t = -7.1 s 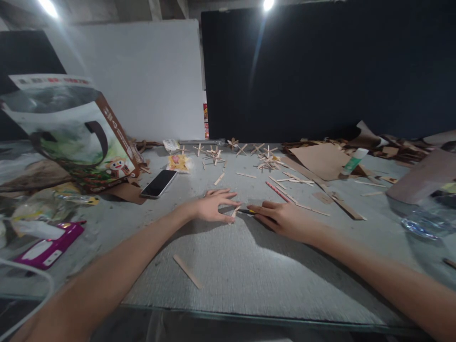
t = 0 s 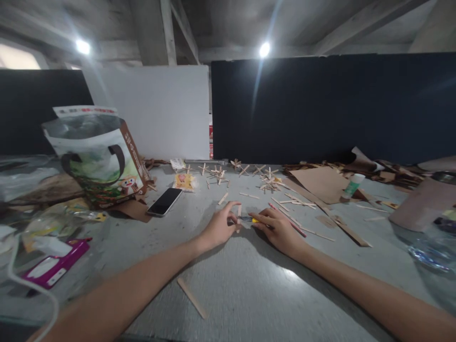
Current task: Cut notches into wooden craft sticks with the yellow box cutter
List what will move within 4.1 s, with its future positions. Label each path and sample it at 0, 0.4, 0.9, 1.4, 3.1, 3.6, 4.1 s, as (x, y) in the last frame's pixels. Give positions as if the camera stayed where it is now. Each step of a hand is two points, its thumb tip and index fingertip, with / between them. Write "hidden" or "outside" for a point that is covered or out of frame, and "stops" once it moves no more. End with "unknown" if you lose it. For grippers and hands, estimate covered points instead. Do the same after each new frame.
yellow box cutter: (255, 220) (256, 220) (256, 220) (256, 220) hidden hidden (292, 300)
left hand: (241, 227)/(243, 205) (241, 226)/(245, 206) (240, 224)/(244, 204) (241, 226)/(246, 205) (239, 220)/(234, 200) stops

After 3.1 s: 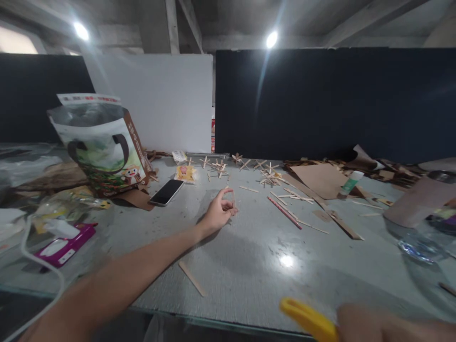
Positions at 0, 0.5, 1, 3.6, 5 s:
yellow box cutter: hidden hidden (284, 276) hidden (261, 216)
short wooden craft stick: (233, 199) (233, 200) (234, 201) (237, 202) (243, 206)
left hand: (238, 211)/(234, 193) (238, 212)/(233, 193) (239, 212)/(235, 193) (239, 214)/(238, 195) (247, 216)/(247, 197)

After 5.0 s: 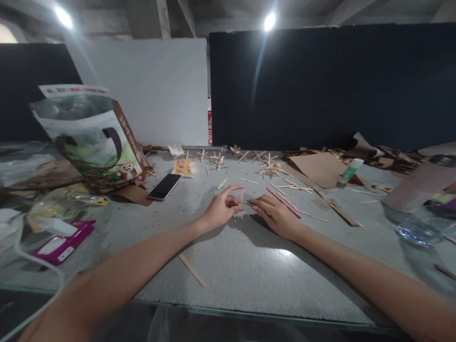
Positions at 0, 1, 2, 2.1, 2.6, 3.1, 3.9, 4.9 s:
left hand: (245, 207)/(245, 189) (245, 211)/(249, 192) (246, 211)/(250, 196) stops

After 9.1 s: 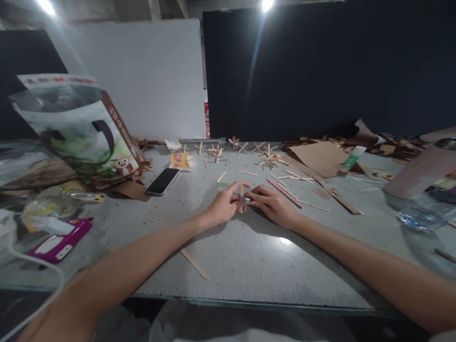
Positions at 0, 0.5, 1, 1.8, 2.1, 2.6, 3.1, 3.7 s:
yellow box cutter: (256, 202) (256, 202) (256, 204) (257, 206) (266, 196) stops
left hand: (242, 203)/(250, 189) (239, 205)/(250, 186) (237, 205)/(254, 186) (243, 206)/(247, 196) (247, 196)/(240, 187) (246, 192)/(242, 197) (246, 193)/(243, 201) (244, 207)/(249, 195)
right hand: (251, 203)/(239, 198) (252, 204)/(240, 198) (251, 206)/(237, 201) (253, 204)/(239, 200) (258, 195)/(247, 192) (259, 194)/(250, 192) (257, 198)/(255, 198) (258, 193)/(258, 196)

